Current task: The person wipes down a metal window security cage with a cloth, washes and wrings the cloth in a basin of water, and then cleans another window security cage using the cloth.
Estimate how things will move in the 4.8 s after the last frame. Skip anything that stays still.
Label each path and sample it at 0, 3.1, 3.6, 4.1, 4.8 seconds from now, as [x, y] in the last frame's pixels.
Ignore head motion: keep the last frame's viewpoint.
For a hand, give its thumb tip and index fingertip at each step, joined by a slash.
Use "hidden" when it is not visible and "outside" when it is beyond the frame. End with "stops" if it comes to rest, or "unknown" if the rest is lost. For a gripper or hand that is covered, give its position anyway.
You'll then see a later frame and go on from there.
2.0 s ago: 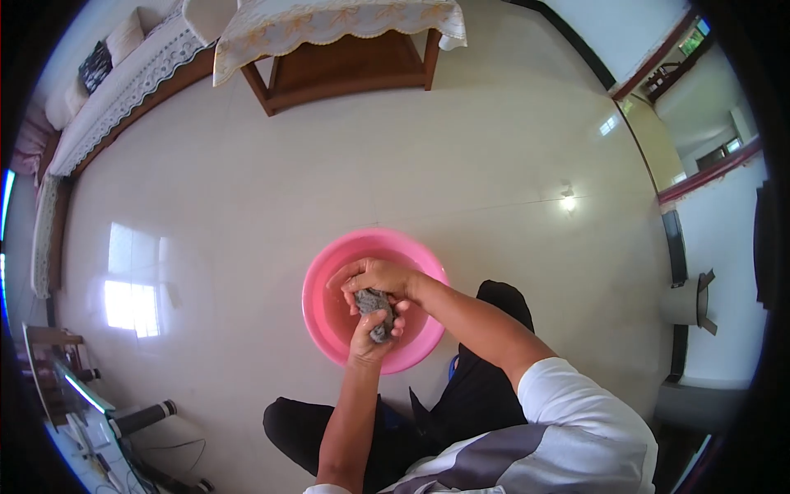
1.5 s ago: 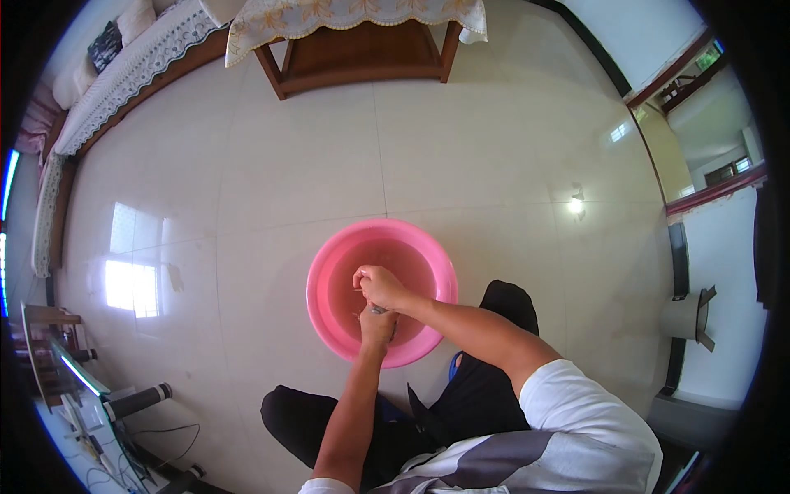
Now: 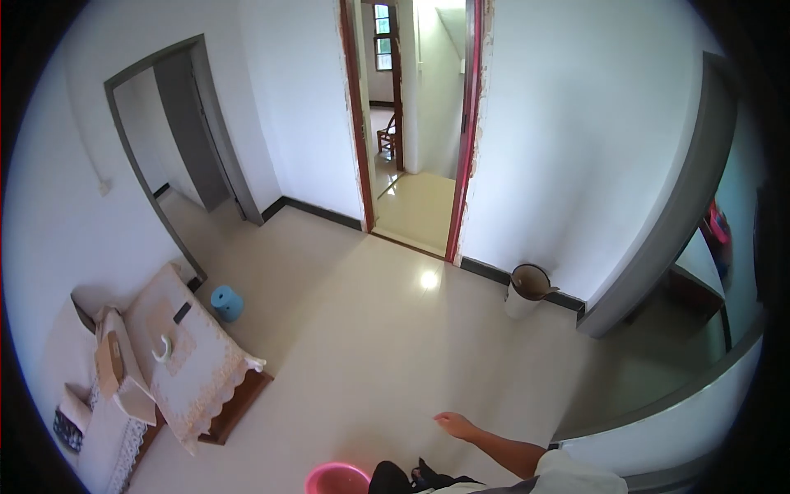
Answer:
gray cleaning cloth: hidden hidden hidden [435, 195] [449, 206]
left hand: [354, 475]/[358, 472] [373, 188]/[369, 191] [384, 177]/[382, 181] [432, 192]/[433, 198] [445, 202]/[450, 210]
right hand: [436, 428]/[433, 421] [410, 84]/[408, 85] [422, 81]/[428, 80] [376, 129]/[372, 131] [405, 178]/[409, 183]

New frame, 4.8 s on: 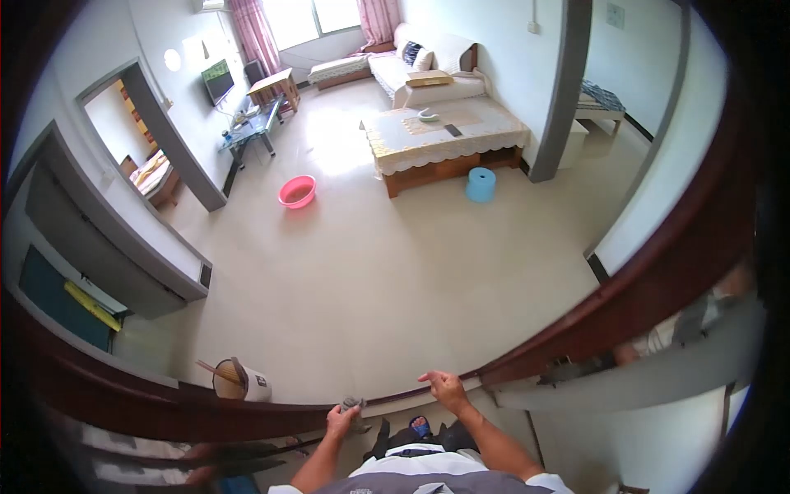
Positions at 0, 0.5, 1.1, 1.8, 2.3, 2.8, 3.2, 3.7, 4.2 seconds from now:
gray cleaning cloth: [353, 409] [383, 337] [305, 286] [231, 237] [206, 203] [189, 195] [181, 186] [166, 173] [159, 175]
left hand: [359, 409]/[352, 407] [377, 339]/[373, 335] [289, 290]/[285, 282] [219, 231]/[226, 227] [204, 210]/[200, 207] [184, 191]/[186, 188] [176, 185]/[176, 182] [166, 199]/[167, 199] [159, 198]/[163, 200]
right hand: [429, 375]/[422, 381] [383, 319]/[375, 326] [289, 266]/[289, 275] [239, 231]/[238, 235] [204, 195]/[204, 200] [194, 196]/[195, 201] [187, 176]/[186, 184] [170, 164]/[164, 171] [159, 168]/[157, 175]

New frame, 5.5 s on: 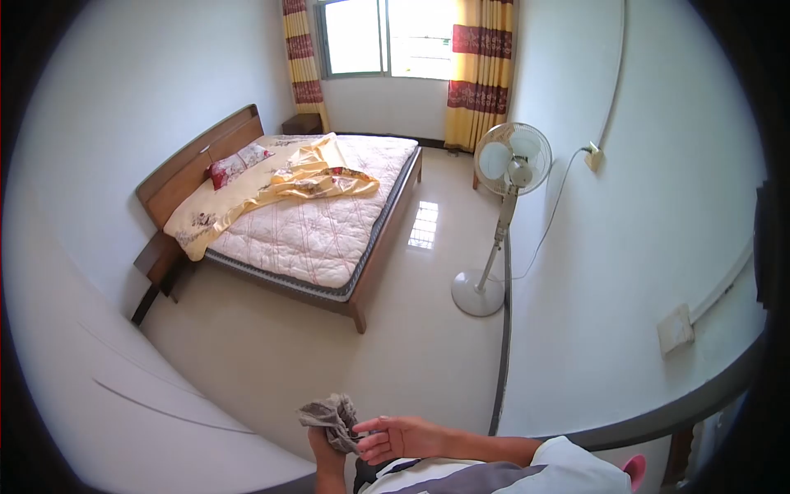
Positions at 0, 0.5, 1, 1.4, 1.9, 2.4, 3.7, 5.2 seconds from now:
gray cleaning cloth: [331, 420] [345, 326] [399, 256] [356, 211] [368, 174] [402, 139] [427, 121] [440, 85]
left hand: [318, 413]/[332, 404] [334, 322]/[352, 316] [382, 253]/[371, 232] [350, 217]/[365, 210] [364, 174]/[374, 174] [398, 140]/[399, 141] [425, 119]/[432, 122] [420, 97]/[420, 97]
right hand: [380, 421]/[352, 431] [405, 333]/[390, 337] [404, 244]/[390, 243] [365, 213]/[362, 199] [397, 170]/[391, 176] [404, 141]/[399, 143] [430, 121]/[430, 120] [446, 83]/[441, 84]

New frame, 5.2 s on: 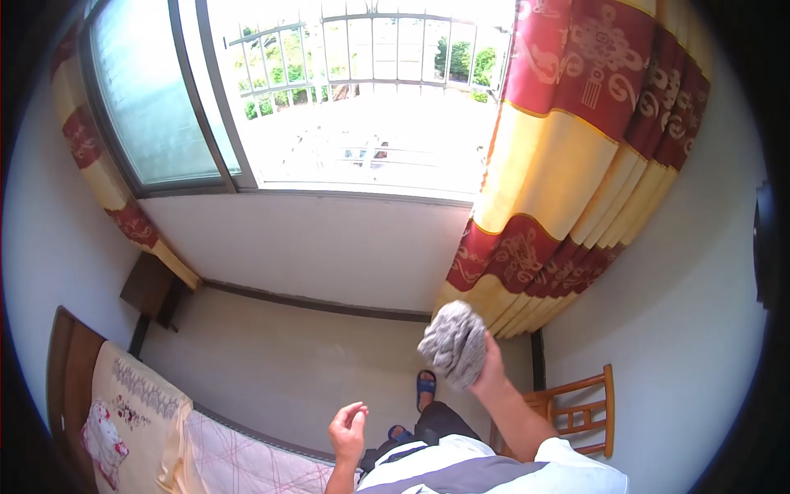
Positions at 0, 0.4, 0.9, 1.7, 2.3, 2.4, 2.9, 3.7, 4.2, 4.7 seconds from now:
gray cleaning cloth: [453, 345] [465, 205] [444, 193] [495, 166] [487, 189] [477, 194] [488, 67] [403, 174] [391, 147] [365, 160]
left hand: [362, 414]/[362, 404] [334, 368]/[334, 361] [354, 283]/[357, 280] [346, 203]/[351, 202] [348, 201]/[353, 199] [345, 203]/[349, 201] [352, 179]/[355, 174] [362, 183]/[359, 167] [318, 175]/[316, 168] [320, 177]/[317, 167]
right hand: [484, 327]/[455, 320] [471, 196]/[469, 192] [448, 196]/[450, 189] [500, 176]/[495, 165] [477, 195]/[478, 196] [474, 191]/[475, 190] [496, 78]/[490, 67] [410, 176]/[411, 171] [402, 136]/[400, 134] [365, 162]/[363, 155]

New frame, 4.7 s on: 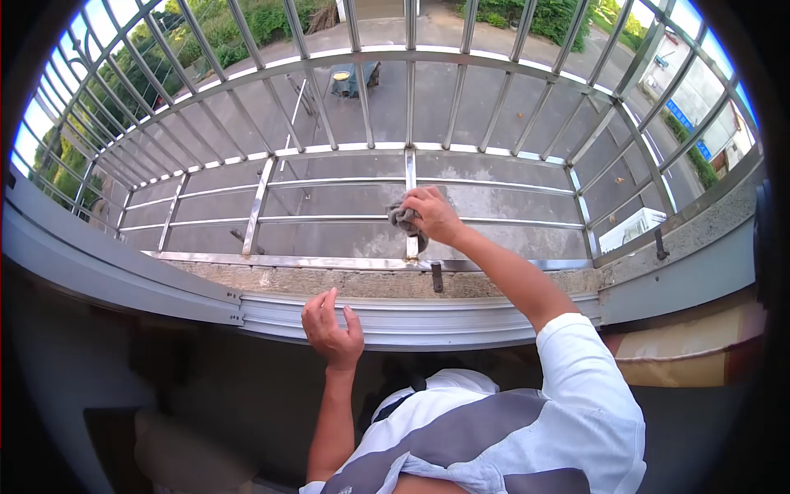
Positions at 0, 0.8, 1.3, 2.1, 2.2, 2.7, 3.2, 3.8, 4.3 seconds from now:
gray cleaning cloth: [409, 216] [413, 195] [414, 198] [411, 171] [421, 168] [405, 177] [528, 191] [429, 194] [536, 191]
left hand: [346, 308]/[334, 290] [344, 311]/[335, 294] [343, 313]/[338, 301] [345, 314]/[343, 302] stops
right hand: [409, 219]/[405, 207] [409, 187]/[406, 175] [416, 196]/[415, 186] [415, 150]/[423, 144] [430, 153]/[438, 147] [410, 176]/[411, 166] [529, 198]/[527, 191] [452, 190]/[443, 177] [541, 195]/[537, 186]

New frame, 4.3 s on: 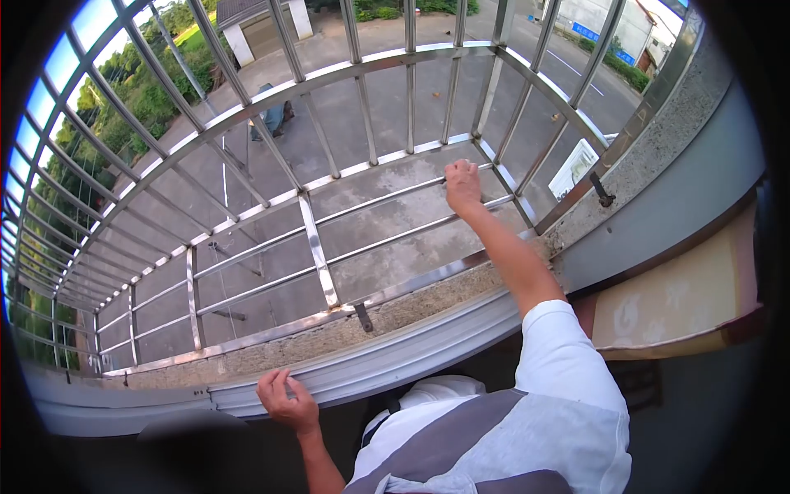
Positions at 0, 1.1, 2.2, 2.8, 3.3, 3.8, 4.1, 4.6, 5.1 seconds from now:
gray cleaning cloth: [447, 180] [421, 158] [418, 157] [338, 191] [378, 167] [315, 201] [316, 163] [334, 222] [475, 177]
right hand: [453, 183]/[446, 174] [414, 157]/[424, 161] [413, 157]/[413, 156] [347, 169]/[340, 171] [379, 168]/[380, 165] [317, 201]/[312, 201] [327, 162]/[314, 149] [355, 223]/[346, 221] [486, 180]/[485, 175]

